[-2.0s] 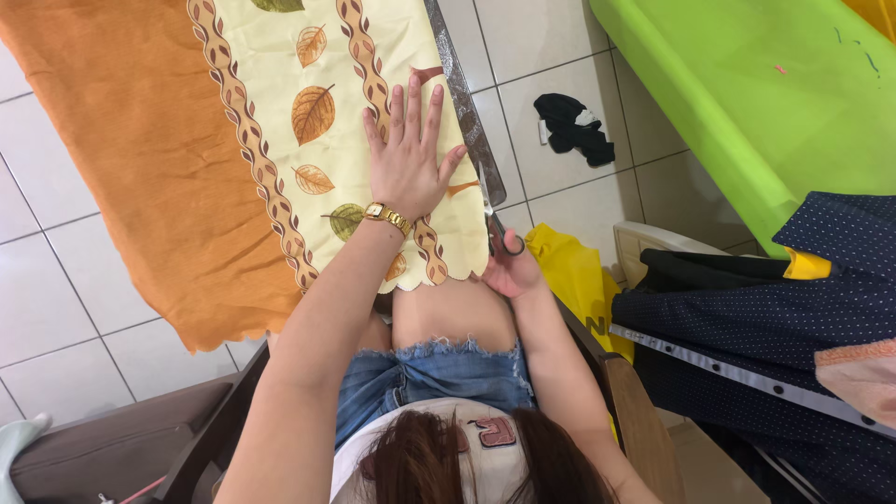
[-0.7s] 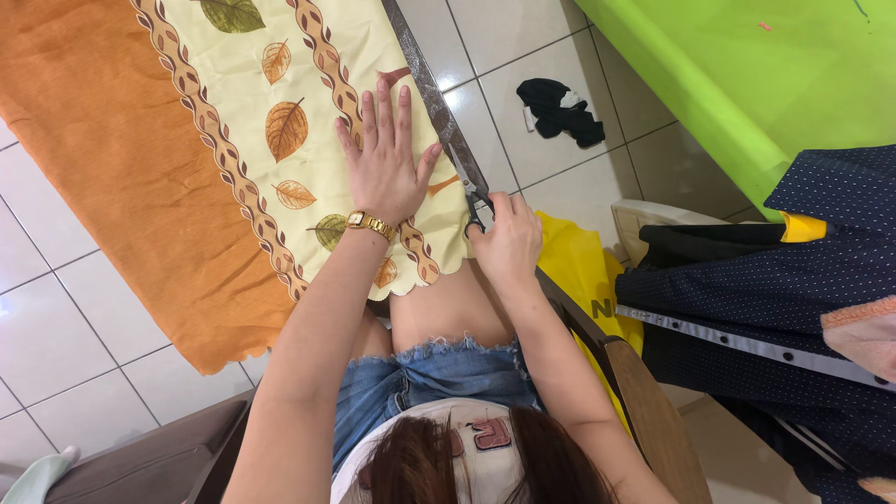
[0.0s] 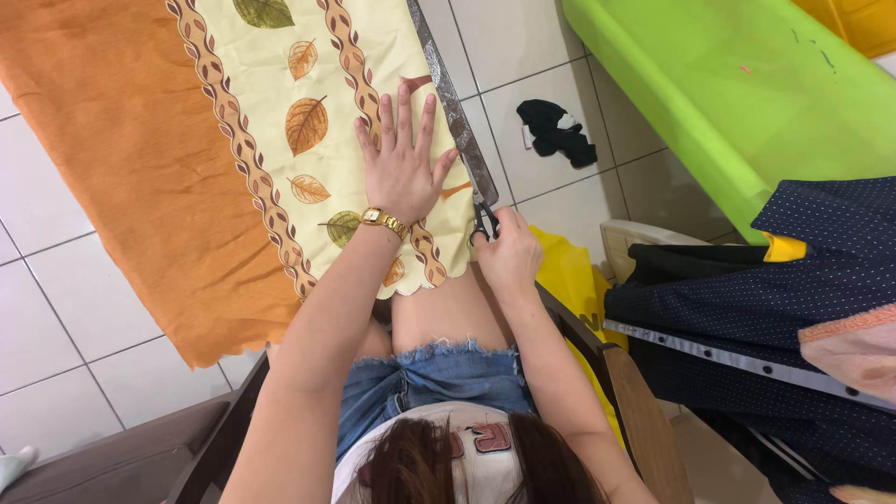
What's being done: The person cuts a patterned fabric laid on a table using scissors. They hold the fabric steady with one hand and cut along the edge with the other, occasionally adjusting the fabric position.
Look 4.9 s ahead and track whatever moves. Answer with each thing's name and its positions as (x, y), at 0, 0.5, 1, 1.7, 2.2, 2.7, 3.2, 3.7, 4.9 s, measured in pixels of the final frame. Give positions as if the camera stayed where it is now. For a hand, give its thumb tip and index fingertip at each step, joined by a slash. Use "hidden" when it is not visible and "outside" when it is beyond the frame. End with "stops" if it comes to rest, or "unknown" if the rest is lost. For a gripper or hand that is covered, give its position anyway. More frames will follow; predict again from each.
black-handled scissors: (480, 209) (476, 205) (476, 206) (478, 206) (481, 203) (483, 191) (484, 192) (479, 191) (476, 196)
left hand: (454, 150)/(428, 95) (452, 150)/(424, 94) (453, 149)/(422, 93) (397, 81)/(395, 46) (433, 100)/(420, 46) (434, 98)/(420, 43) (438, 97)/(424, 42) (437, 96)/(421, 42) (433, 95)/(414, 38)
right hand: (481, 236)/(496, 222) (476, 230)/(493, 214) (474, 231)/(492, 218) (474, 228)/(494, 210) (476, 229)/(499, 228) (483, 217)/(496, 184) (481, 221)/(498, 202) (475, 219)/(494, 206) (471, 223)/(491, 207)

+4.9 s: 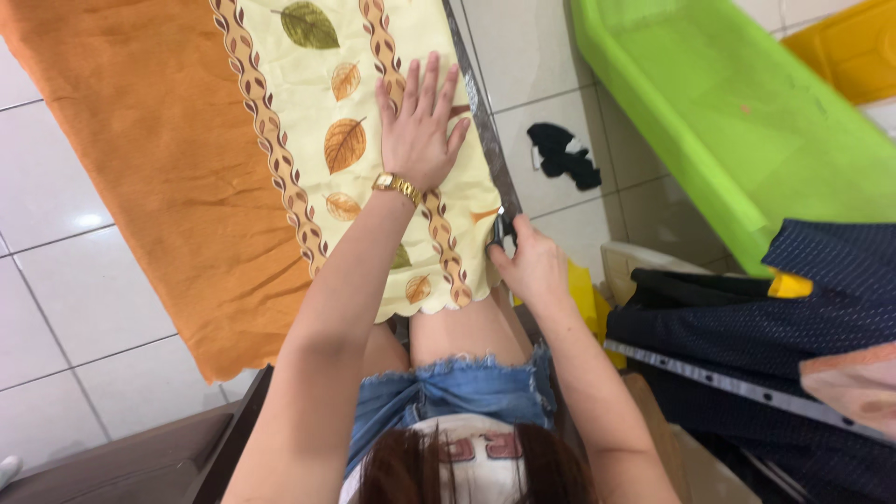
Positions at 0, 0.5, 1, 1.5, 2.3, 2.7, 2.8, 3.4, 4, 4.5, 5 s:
black-handled scissors: (501, 221) (505, 213) (504, 215) (501, 203) (500, 209) (500, 204) (499, 203) (495, 196) stops
left hand: (467, 122)/(453, 66) (471, 138)/(453, 87) (471, 138)/(452, 89) (472, 139)/(453, 90) (472, 139)/(452, 89) (471, 140)/(452, 90) (471, 140)/(451, 90) (472, 141)/(451, 91) (472, 142)/(451, 91) (462, 133)/(437, 87) (413, 112)/(397, 65)
right hand: (494, 247)/(515, 233) (499, 241)/(519, 225) (498, 242)/(518, 230) (495, 232)/(518, 221) (496, 235)/(516, 226) (493, 229)/(513, 217) (494, 226)/(514, 215) (488, 219)/(509, 208) stops

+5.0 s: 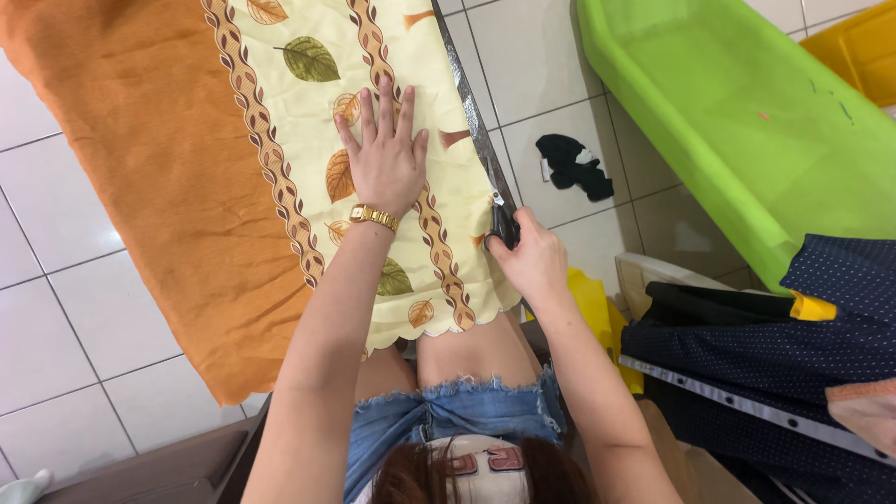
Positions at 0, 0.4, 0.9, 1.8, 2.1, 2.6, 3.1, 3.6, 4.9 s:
black-handled scissors: (501, 216) (498, 217) (498, 207) (494, 196) (495, 196) (494, 184) (489, 172) stops
left hand: (422, 134)/(406, 90) (435, 133)/(412, 86) (435, 132)/(414, 86) (435, 134)/(413, 86) (436, 135)/(412, 88) (436, 135)/(414, 87) (436, 136)/(415, 87) (435, 135)/(414, 89) (397, 74)/(370, 31)
right hand: (493, 237)/(515, 224) (490, 241)/(512, 226) (490, 229)/(511, 214) (490, 219)/(508, 205) (488, 219)/(508, 204) (489, 207)/(505, 195) (478, 193)/(502, 179) stops

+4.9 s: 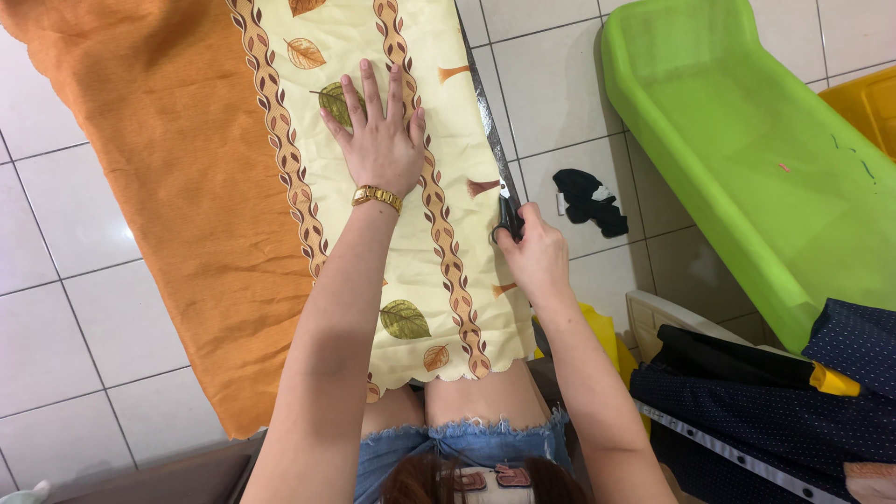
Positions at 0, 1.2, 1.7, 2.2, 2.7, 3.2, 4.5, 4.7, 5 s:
black-handled scissors: (507, 207) (500, 191) (508, 193) (553, 286) (552, 261) (548, 264) (594, 228) (559, 190) (557, 165)
orange and cream leaf-patterned fabric: (294, 207) (294, 199) (291, 201) (321, 197) (318, 187) (324, 191) (340, 256) (340, 236) (332, 233)
left hand: (419, 109)/(393, 66) (420, 114)/(394, 72) (421, 114)/(394, 70) (180, 249)/(143, 243) (204, 337)/(242, 326) (219, 349)/(216, 332) (167, 215)/(135, 207) (171, 198)/(174, 203) (141, 203)/(143, 203)
right hand: (500, 231)/(519, 218) (491, 213)/(514, 201) (505, 220)/(526, 204) (527, 297)/(548, 284) (524, 281)/(536, 273) (521, 288)/(538, 271) (564, 243)/(583, 239) (538, 209)/(553, 206) (536, 180)/(552, 178)

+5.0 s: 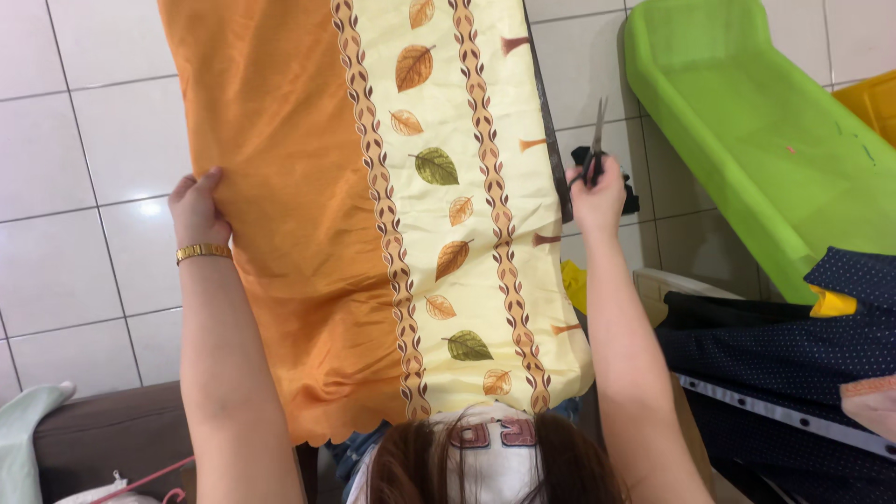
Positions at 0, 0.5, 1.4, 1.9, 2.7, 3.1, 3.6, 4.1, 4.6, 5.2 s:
black-handled scissors: (594, 155) (565, 149) (577, 209) (574, 221) (566, 170) (484, 186) (413, 226) (523, 230) (560, 270) (561, 273)
orange and cream leaf-patterned fabric: (384, 207) (383, 210) (376, 208) (379, 214) (379, 217) (383, 217) (380, 205) (377, 212) (362, 218) (372, 217)
left hand: (214, 170)/(214, 170) (253, 174)/(189, 151) (517, 195)/(513, 147) (548, 220)/(560, 182) (534, 228)/(528, 168) (301, 166)/(249, 148) (201, 164)/(198, 163) (462, 185)/(458, 152) (505, 201)/(509, 160) (511, 203)/(506, 158)
right hand: (573, 169)/(589, 168) (543, 173)/(571, 169) (556, 230)/(574, 229) (551, 240)/(572, 235) (544, 182)/(558, 167) (496, 204)/(503, 163) (440, 236)/(418, 183) (519, 238)/(529, 207) (534, 277)/(550, 276) (557, 299)/(575, 273)

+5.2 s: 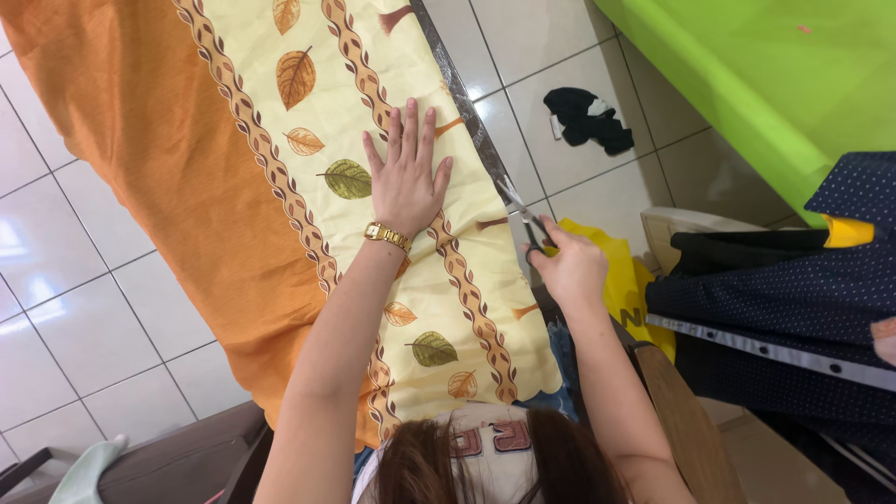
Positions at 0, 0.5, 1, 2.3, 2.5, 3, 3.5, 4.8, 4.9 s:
black-handled scissors: (528, 220) (531, 225) (532, 228) (507, 198) (508, 195) (499, 206) (516, 209) (529, 210) (528, 213)
orange and cream leaf-patterned fabric: (297, 210) (297, 206) (295, 207) (299, 205) (298, 206) (301, 210) (310, 214) stops
left hand: (448, 157)/(428, 107) (448, 156)/(427, 105) (448, 157)/(426, 105) (450, 158)/(425, 107) (450, 157)/(424, 107) (448, 153)/(435, 105) (435, 150)/(414, 100) (427, 146)/(400, 102) (426, 146)/(399, 103)
right hand: (529, 248)/(542, 215) (535, 251)/(549, 224) (537, 256)/(551, 230) (516, 237)/(532, 205) (512, 229)/(529, 201) (494, 233)/(513, 217) (505, 229)/(526, 224) (518, 223)/(538, 225) (516, 223)/(537, 224)

